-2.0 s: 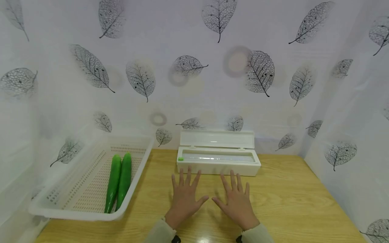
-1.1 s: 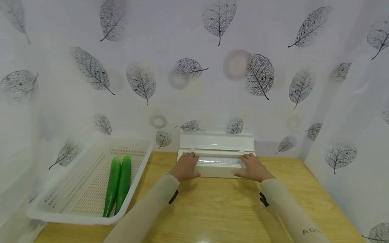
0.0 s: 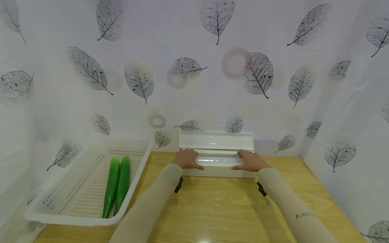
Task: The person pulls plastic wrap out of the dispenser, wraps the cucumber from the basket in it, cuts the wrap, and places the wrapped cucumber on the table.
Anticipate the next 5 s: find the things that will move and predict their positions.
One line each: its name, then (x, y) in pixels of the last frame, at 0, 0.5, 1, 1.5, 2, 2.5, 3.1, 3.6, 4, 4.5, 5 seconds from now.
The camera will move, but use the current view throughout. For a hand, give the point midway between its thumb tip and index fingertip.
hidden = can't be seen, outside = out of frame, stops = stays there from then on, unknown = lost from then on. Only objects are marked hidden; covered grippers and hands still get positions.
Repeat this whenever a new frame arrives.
clear plastic wrap: (219, 161) (219, 161) (219, 160) (218, 158) (217, 157) (217, 156) (217, 156) (218, 155) (218, 154) stops
left hand: (200, 164) (198, 163) (198, 162) (197, 156) (191, 157) (190, 156) (188, 153) (188, 152) (188, 150) (188, 148) (188, 145)
right hand: (234, 162) (237, 163) (237, 161) (240, 158) (243, 158) (245, 158) (246, 157) (247, 154) (248, 152) (251, 149) (254, 146)

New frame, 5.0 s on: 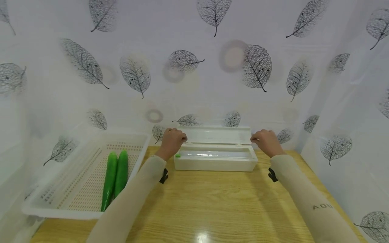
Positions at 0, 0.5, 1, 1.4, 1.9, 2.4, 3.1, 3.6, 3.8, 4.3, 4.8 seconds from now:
clear plastic wrap: (217, 147) (217, 147) (218, 145) (219, 144) (220, 143) (221, 143) (223, 146) (224, 149) (224, 150) (226, 159) (226, 156)
left hand: (186, 140) (186, 139) (186, 136) (187, 133) (187, 131) (187, 129) (185, 141) (184, 147) (184, 149) (183, 167) (183, 157)
right hand: (252, 141) (254, 138) (258, 135) (260, 132) (263, 129) (268, 127) (274, 136) (278, 141) (278, 143) (281, 163) (283, 154)

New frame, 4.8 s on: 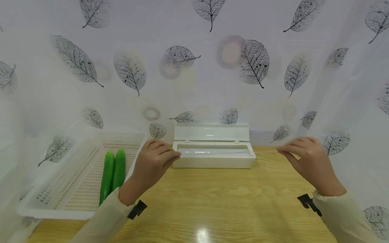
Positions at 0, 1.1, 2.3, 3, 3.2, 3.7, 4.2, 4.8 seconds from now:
clear plastic wrap: (222, 154) (222, 174) (217, 187) (216, 185) (216, 184) (217, 184) (217, 185) (220, 182)
left hand: (179, 156) (179, 196) (179, 222) (193, 205) (195, 205) (187, 206) (181, 205) (198, 205)
right hand: (280, 152) (279, 195) (260, 222) (256, 215) (255, 214) (258, 212) (263, 215) (266, 209)

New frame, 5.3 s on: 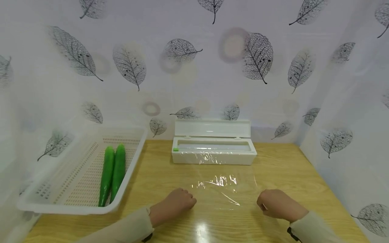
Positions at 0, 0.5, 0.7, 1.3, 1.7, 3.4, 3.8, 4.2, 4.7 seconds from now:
left hand: (189, 206) (186, 212) (189, 215) (199, 195) (196, 196) unknown
right hand: (265, 213) (263, 215) (259, 213) (238, 196) (237, 195) (249, 154) stops

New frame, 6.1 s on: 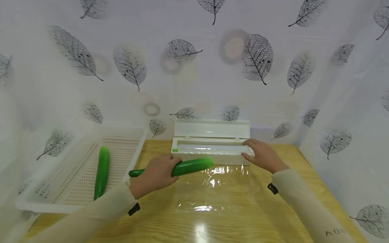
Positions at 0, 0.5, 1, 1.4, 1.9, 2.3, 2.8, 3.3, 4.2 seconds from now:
green cucumber: (174, 169) (193, 179) (197, 182) (199, 180) (205, 179) (208, 180) (211, 183) (215, 188) (216, 195)
left hand: (179, 171) (197, 181) (202, 184) (202, 182) (200, 178) (203, 178) (206, 182) (211, 187) (213, 195)
right hand: (242, 151) (215, 174) (212, 181) (213, 181) (219, 179) (221, 181) (227, 184) (231, 189) (232, 196)

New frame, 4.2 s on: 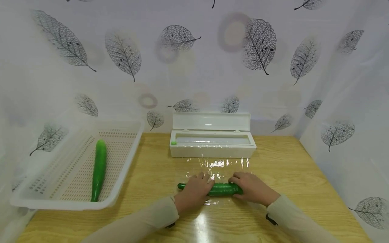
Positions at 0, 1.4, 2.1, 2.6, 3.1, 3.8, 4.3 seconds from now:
left hand: (212, 189) (214, 191) (214, 192) (214, 192) (214, 191) (217, 192) (220, 193)
right hand: (232, 190) (246, 192) (258, 207) (258, 200) (253, 187) stops

